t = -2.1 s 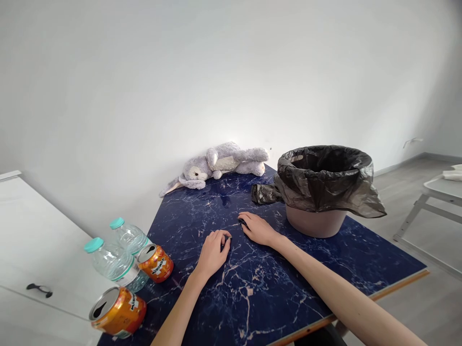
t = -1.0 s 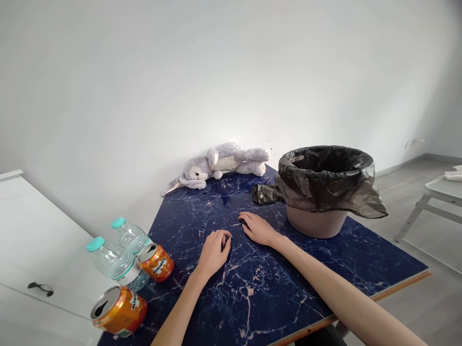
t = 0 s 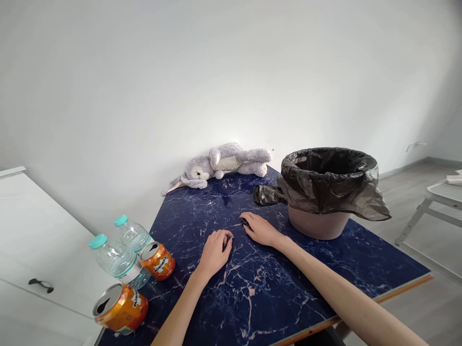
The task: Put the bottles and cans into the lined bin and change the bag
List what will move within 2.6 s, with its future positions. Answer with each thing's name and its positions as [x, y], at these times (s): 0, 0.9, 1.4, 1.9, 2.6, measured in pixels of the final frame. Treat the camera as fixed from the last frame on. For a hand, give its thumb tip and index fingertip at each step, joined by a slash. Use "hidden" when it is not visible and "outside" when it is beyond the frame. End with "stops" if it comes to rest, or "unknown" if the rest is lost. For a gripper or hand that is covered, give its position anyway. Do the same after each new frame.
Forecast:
mauve plastic waste bin: [320, 212] [301, 214] [240, 235] stops
black bin bag (original liner): [331, 183] [300, 183] [221, 199] [212, 212] [212, 212]
clear water bottle with teal cap: [136, 237] [136, 237] [136, 237] [136, 237] [158, 176]
right hand: [246, 226]/[239, 218] [286, 185]/[289, 190] [213, 224]/[202, 210] [129, 232]/[126, 214] [136, 163]/[122, 141]

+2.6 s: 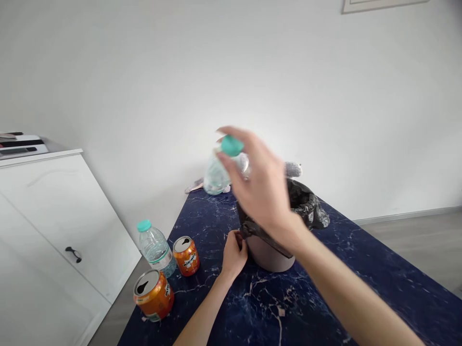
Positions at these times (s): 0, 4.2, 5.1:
orange soda can: [154, 295] [151, 294] [239, 177]
right hand: [223, 152]/[211, 131] [135, 320]/[137, 257] [234, 183]/[245, 150]

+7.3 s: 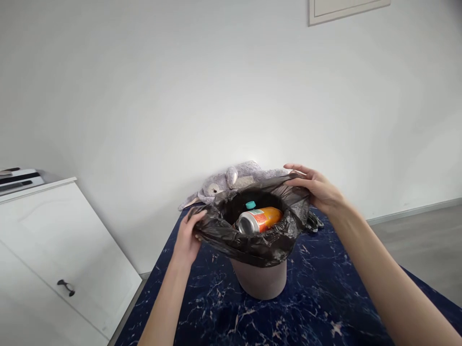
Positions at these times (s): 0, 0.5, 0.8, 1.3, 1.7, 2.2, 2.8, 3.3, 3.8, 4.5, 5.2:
black bin bag (original liner): [254, 231] [254, 215] [252, 207] [257, 213] [253, 212] [255, 211] [251, 203] [261, 206] [294, 239] [268, 209] [265, 212]
left hand: [206, 212]/[203, 214] [183, 202]/[175, 200] [180, 209]/[168, 207] [192, 211]/[211, 210] [208, 218]/[212, 222] [190, 212]/[213, 215] [209, 191]/[219, 188] [219, 186]/[227, 199] [286, 239]/[310, 237] [251, 205]/[258, 206] [248, 212]/[253, 203]
right hand: [285, 183]/[284, 168] [296, 171]/[304, 163] [308, 168]/[313, 164] [304, 209]/[288, 208] [299, 203]/[286, 195] [318, 191]/[303, 201] [276, 177]/[272, 183] [288, 155]/[288, 170] [250, 222]/[243, 216] [253, 204]/[248, 193] [263, 195]/[254, 192]

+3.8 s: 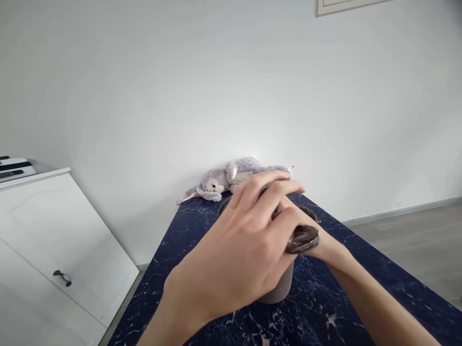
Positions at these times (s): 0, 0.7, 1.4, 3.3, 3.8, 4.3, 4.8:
black bin bag (original liner): [297, 235] [269, 205] [266, 208] [268, 213] [269, 229] [269, 219] [262, 231]
left hand: [291, 236]/[318, 235] [253, 201]/[260, 202] [250, 208]/[256, 198] [268, 232]/[255, 199] [247, 212]/[253, 221] [252, 211]/[252, 222] [251, 196]/[258, 212]
right hand: [253, 218]/[245, 211] [256, 199]/[250, 188] [266, 190]/[256, 188] [257, 192]/[248, 208] [288, 225]/[265, 223] [278, 199]/[266, 197] [261, 203]/[260, 219]

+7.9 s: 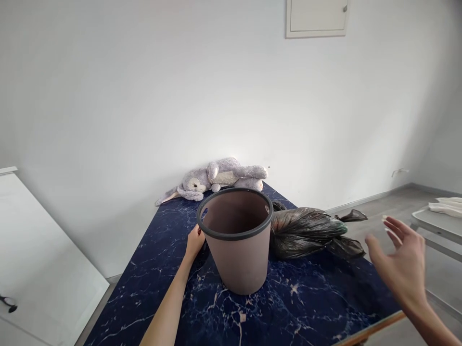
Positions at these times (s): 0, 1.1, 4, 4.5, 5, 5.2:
black bin bag (spare liner): [279, 208] [279, 208] [186, 221] [182, 216] [182, 213] [191, 208]
left hand: [208, 226]/[210, 226] [186, 232]/[196, 230] [140, 189]/[150, 194] [142, 181]/[170, 173] unknown
right hand: [363, 232]/[373, 215] [246, 231]/[247, 223] [260, 158]/[258, 162] [192, 232]/[196, 226] [176, 265]/[181, 247] [222, 195]/[225, 198]

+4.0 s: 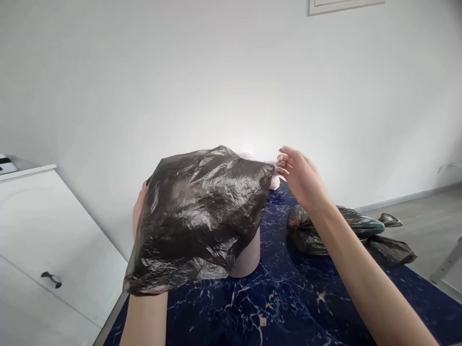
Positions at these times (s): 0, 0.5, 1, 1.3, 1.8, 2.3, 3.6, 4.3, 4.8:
black bin bag (spare liner): [202, 216] [200, 211] [200, 207] [208, 203] [207, 188] [261, 175] [191, 207] [202, 193] [195, 195]
left hand: [157, 182]/[166, 188] [158, 173]/[187, 165] unknown
right hand: [283, 148]/[280, 154] [211, 229]/[215, 222] [195, 264]/[199, 244] [244, 189]/[247, 192] [273, 156]/[257, 168] [314, 140]/[315, 151] [253, 185]/[238, 180] [214, 184]/[218, 183] [221, 210]/[222, 210]

